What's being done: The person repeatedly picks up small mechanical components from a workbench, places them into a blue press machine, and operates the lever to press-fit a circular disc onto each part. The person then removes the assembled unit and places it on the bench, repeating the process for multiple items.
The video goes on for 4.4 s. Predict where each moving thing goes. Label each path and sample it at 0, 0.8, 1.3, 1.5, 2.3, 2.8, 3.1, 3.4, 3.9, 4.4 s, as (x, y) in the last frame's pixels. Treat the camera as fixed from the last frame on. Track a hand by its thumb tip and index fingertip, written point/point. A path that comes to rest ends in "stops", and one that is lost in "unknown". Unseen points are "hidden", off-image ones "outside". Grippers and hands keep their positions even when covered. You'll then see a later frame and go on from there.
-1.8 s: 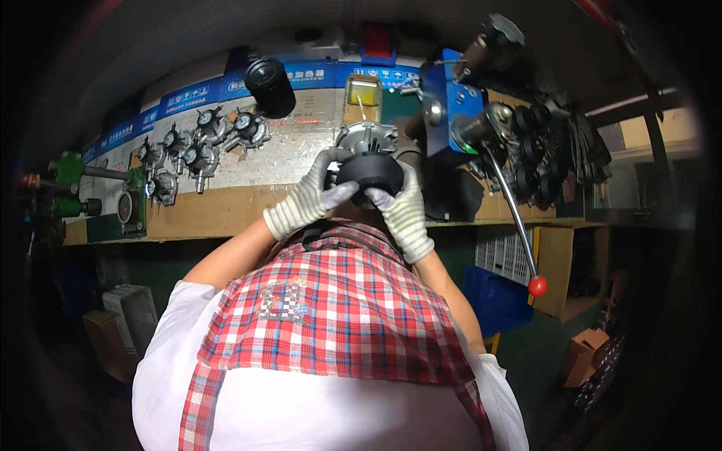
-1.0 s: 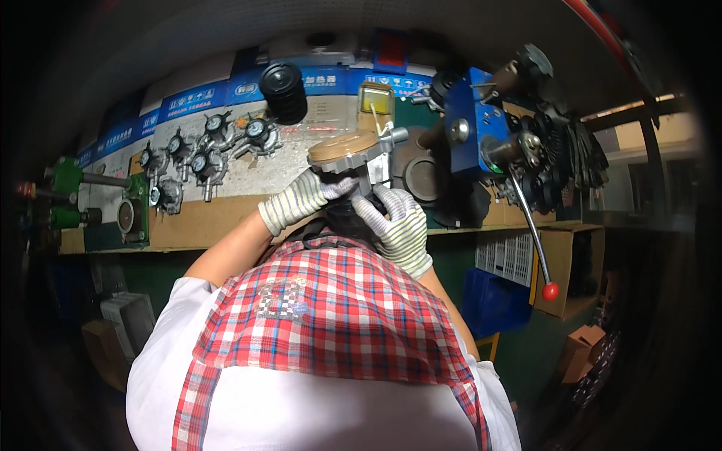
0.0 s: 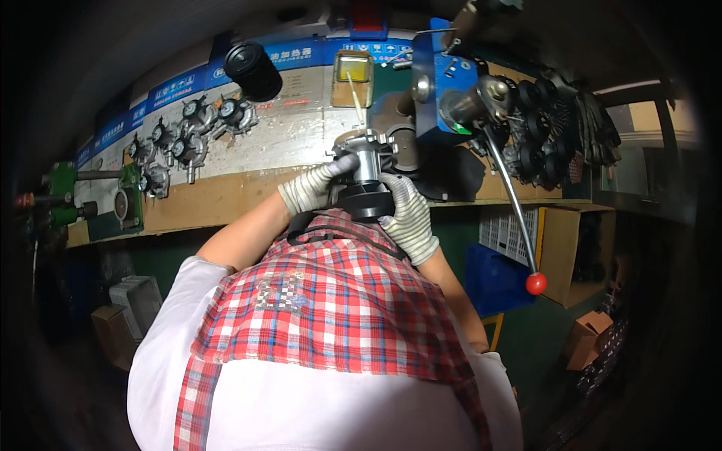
blower motor assembly with black fan: (364, 175) (344, 149) (329, 131) (345, 141) (503, 196) (507, 190) (515, 190) stops
metal blower motor housing: (235, 115) (235, 115) (235, 115) (235, 115) (235, 115) (235, 115) (234, 115) (239, 116) (295, 186) (318, 179)
right hand: (378, 214)/(382, 176) (348, 163)/(377, 122) (358, 173)/(365, 137) (334, 197)/(355, 142) (524, 195)/(520, 207) (533, 182)/(534, 179) (527, 213)/(529, 218) (424, 217)/(427, 215) (356, 106)/(369, 103) (364, 109)/(365, 106)

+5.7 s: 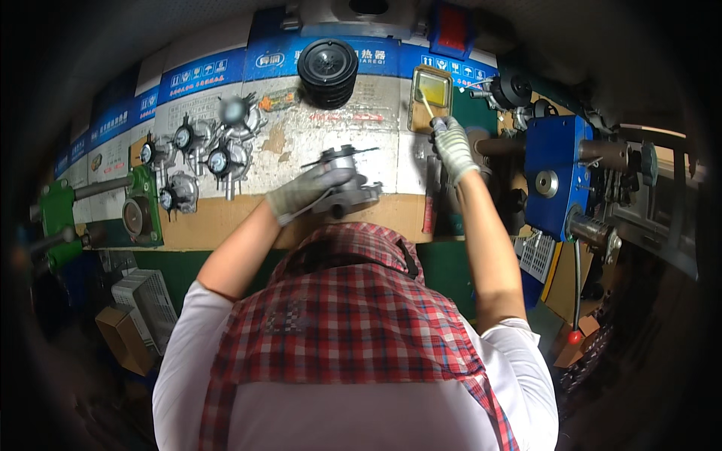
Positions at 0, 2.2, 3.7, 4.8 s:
metal blower motor housing: (344, 180) (473, 204) (481, 206) (476, 192)
black plastic fan disc: (327, 62) (476, 179) (487, 167) (483, 157)
press lever with red knob: (578, 285) (578, 285) (536, 232) (538, 236)
left hand: (349, 176)/(359, 176) (487, 187)/(490, 166) (491, 193)/(491, 150) (473, 170)/(460, 150)
right hand: (432, 120)/(432, 125) (490, 184)/(497, 171) (523, 252)/(526, 244) (524, 262)/(518, 254)

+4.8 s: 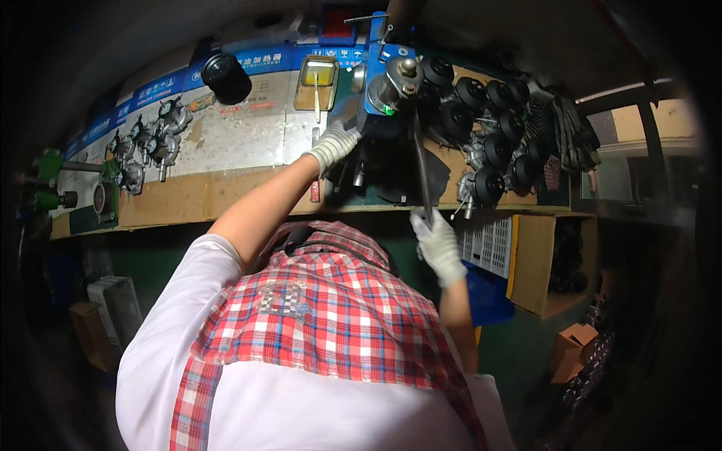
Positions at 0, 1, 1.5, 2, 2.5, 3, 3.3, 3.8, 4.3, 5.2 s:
metal blower motor housing: (363, 156) (285, 158) (208, 121) (205, 128) (205, 119) (247, 91) (231, 105) (281, 122) (262, 168) (255, 151)
black plastic fan disc: (378, 126) (286, 134) (217, 170) (214, 162) (214, 151) (249, 135) (233, 146) (271, 172) hidden hidden
press lever with red knob: (423, 175) (451, 189) stops
left hand: (356, 133)/(347, 120) (280, 124)/(269, 117) (190, 131)/(216, 132) (197, 128)/(222, 122) (202, 115)/(222, 112) (238, 135)/(226, 116) (184, 135)/(198, 126) (212, 90)/(240, 102) (248, 144)/(254, 148) (225, 123)/(241, 128)
right hand: (416, 213)/(419, 213) (297, 126)/(318, 127) (220, 169)/(228, 133) (219, 188)/(235, 127) (281, 129)/(304, 111) (271, 104)/(265, 106) (262, 113)/(234, 123) (252, 162)/(248, 153) (285, 134)/(288, 159) (273, 118)/(276, 132)

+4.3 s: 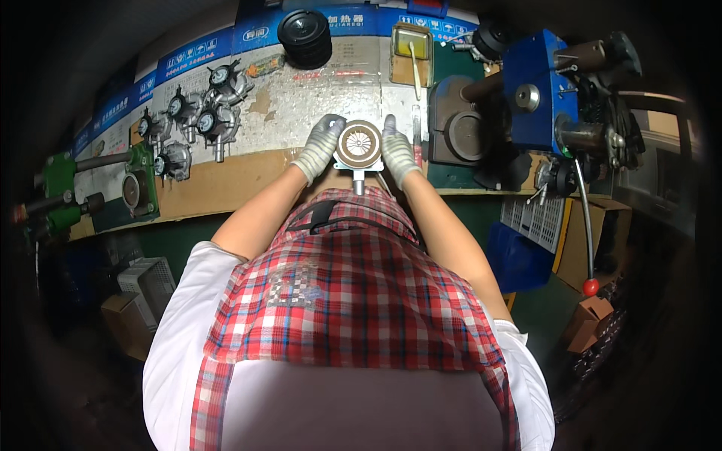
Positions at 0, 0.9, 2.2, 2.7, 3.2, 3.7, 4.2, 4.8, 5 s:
metal blower motor housing: (360, 147) (365, 132) (293, 103) (297, 102) (346, 88) (347, 109) (337, 110) (342, 109) (357, 117)
black plastic fan disc: hidden hidden (321, 156) (325, 150) (355, 139) (352, 167) (350, 161) (356, 163) (365, 174)
left hand: (344, 119)/(345, 122) (326, 97)/(339, 102) (296, 128)/(319, 88) (303, 117)/(324, 85) (355, 139)/(333, 105) (344, 135)/(354, 107) (347, 127)/(350, 117) (348, 137)/(346, 105) (368, 146)/(364, 115)
right hand: (391, 112)/(384, 136) (394, 98)/(385, 110) (398, 123)/(414, 95) (346, 163)/(383, 105) (388, 94)/(376, 93) (370, 126)/(339, 121) (385, 161)/(393, 116) (384, 175)/(391, 120) (392, 184)/(409, 130)

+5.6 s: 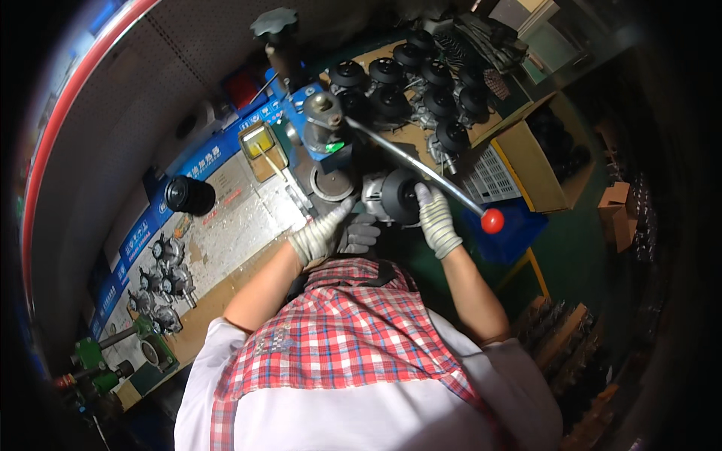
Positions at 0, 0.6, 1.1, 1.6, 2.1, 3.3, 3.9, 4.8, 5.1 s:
metal blower motor housing: (378, 196) (376, 74) hidden hidden hidden hidden hidden hidden hidden
metal blower motor housing: (167, 251) (167, 251) (167, 253) (192, 246) (273, 255) (230, 237) (204, 257) (212, 262) (248, 235)
black plastic fan disc: (404, 195) (382, 60) hidden hidden hidden hidden hidden hidden hidden
black plastic fan disc: (179, 194) (179, 194) (179, 194) (179, 194) (179, 194) (179, 194) (179, 194) (192, 224) (256, 206)
thin pale applicator stick: (271, 163) (271, 163) (271, 163) (271, 163) (270, 153) (242, 199) (276, 154) (272, 162) (272, 162)
left hand: (348, 202)/(371, 219) (250, 255)/(265, 254) (180, 253)/(158, 262) (196, 248)/(189, 232) (263, 279)/(242, 255) (243, 237)/(247, 233) (213, 255)/(221, 244) (225, 262)/(220, 259) (259, 241)/(242, 227)
right hand: (416, 186)/(417, 179) (386, 50)/(389, 53) (469, 89)/(467, 90) (393, 265)/(395, 261) (279, 164)/(289, 159) (251, 193)/(255, 192) (281, 160)/(292, 157) (190, 207)/(187, 198) (258, 175)/(253, 185)

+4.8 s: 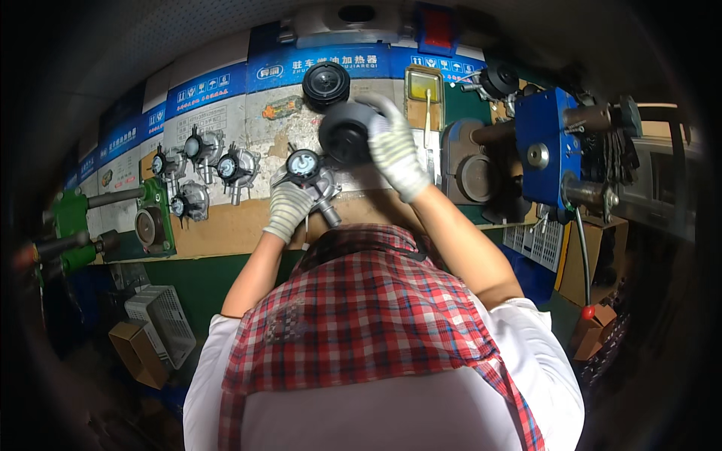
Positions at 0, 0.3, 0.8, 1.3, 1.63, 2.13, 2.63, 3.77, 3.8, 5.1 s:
metal blower motor housing: (309, 176) (382, 177) (447, 221) (470, 196) (476, 191) (479, 188) (480, 195) (483, 194) (484, 195) (465, 181)
black plastic fan disc: (351, 133) (452, 175) (456, 202) (481, 173) (480, 170) (489, 165) (494, 164) (490, 169) (491, 169) (465, 201)
press lever with red knob: (585, 257) (585, 257) (585, 257) (585, 257) (585, 257) (585, 257) (569, 240) (520, 194) (519, 193) (578, 243)
left hand: (325, 185)/(315, 175) (388, 190)/(373, 163) (458, 210)/(455, 187) (481, 191)/(477, 168) (488, 182)/(486, 158) (496, 188)/(492, 151) (494, 184)/(487, 141) (486, 189)/(480, 146) (485, 190)/(479, 146) (464, 212)/(443, 179)
right hand: (369, 115)/(361, 99) (488, 157)/(458, 151) (490, 185)/(478, 178) (492, 174)/(493, 161) (489, 167)/(499, 148) (495, 165)/(507, 146) (564, 274)/(570, 253) (513, 217)/(515, 216) (510, 214)/(514, 213) (476, 215)/(468, 191)

